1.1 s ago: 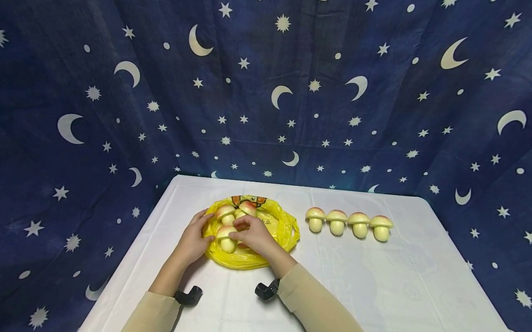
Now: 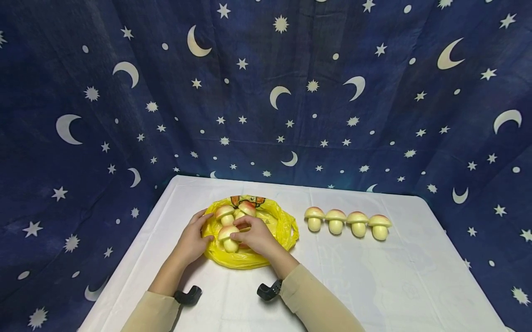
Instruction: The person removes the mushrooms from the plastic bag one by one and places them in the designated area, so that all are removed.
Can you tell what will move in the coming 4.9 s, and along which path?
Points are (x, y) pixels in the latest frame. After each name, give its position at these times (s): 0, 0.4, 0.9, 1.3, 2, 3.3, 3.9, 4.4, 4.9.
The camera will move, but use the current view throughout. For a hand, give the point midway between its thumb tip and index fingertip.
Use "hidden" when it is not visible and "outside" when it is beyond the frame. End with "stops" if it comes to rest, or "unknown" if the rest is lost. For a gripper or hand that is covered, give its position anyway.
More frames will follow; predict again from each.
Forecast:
red-capped toy mushroom: (229, 239) (232, 238) (240, 237) (252, 236) (269, 235) (301, 238) (312, 243) (320, 244) (324, 243)
right hand: (231, 231) (235, 231) (243, 230) (255, 229) (275, 228) (308, 233) (319, 237) (328, 238) (331, 238)

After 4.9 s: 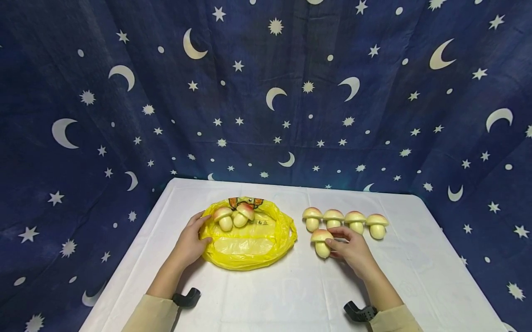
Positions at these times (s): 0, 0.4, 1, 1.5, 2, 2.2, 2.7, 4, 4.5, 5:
right hand: (329, 237) (330, 236) (332, 235) (334, 236) (339, 235) (342, 235) (343, 232) (328, 230) (332, 230) (332, 233)

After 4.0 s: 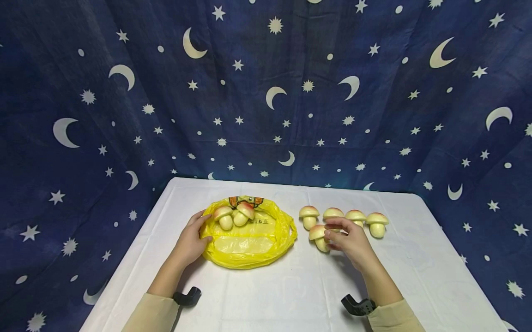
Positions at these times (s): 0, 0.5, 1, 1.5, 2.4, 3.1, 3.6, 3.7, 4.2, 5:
right hand: (328, 228) (332, 228) (332, 232) (332, 234) (331, 233) (336, 233) (342, 231) (343, 229) (342, 218) (314, 209)

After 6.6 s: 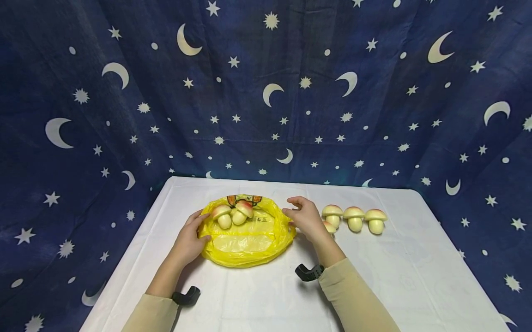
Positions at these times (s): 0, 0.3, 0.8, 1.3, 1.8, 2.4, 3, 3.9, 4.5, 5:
right hand: (287, 206) (289, 206) (292, 202) (307, 191) (309, 191) (307, 198) (311, 198) (293, 195) (270, 203) (256, 208)

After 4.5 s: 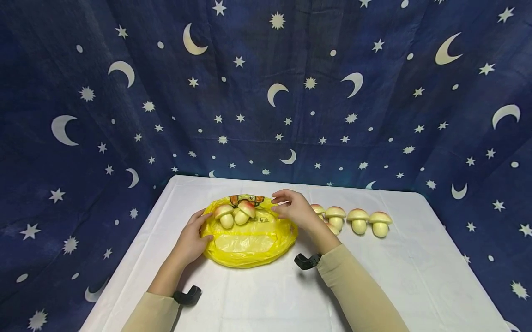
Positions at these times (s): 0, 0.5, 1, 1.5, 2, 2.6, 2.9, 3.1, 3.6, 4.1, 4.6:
red-capped toy mushroom: (244, 212) (244, 212) (244, 212) (242, 212) (241, 214) (248, 216) (255, 217) (260, 218) (281, 228) (305, 233) (332, 238)
right hand: (273, 203) (259, 208) (253, 207) (247, 208) (246, 209) (253, 210) (260, 211) (267, 213) (287, 221) (313, 227) (341, 231)

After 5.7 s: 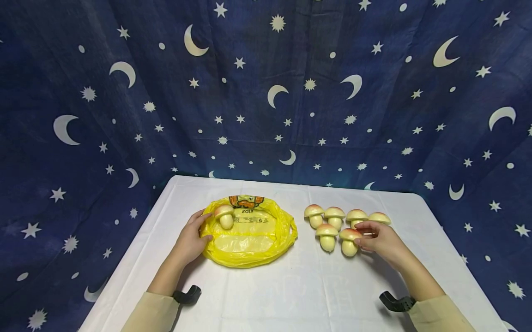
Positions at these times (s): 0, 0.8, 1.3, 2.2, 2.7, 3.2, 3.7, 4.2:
right hand: (357, 237) (356, 236) (356, 235) (359, 226) (337, 221) (301, 221) (274, 219) (258, 215)

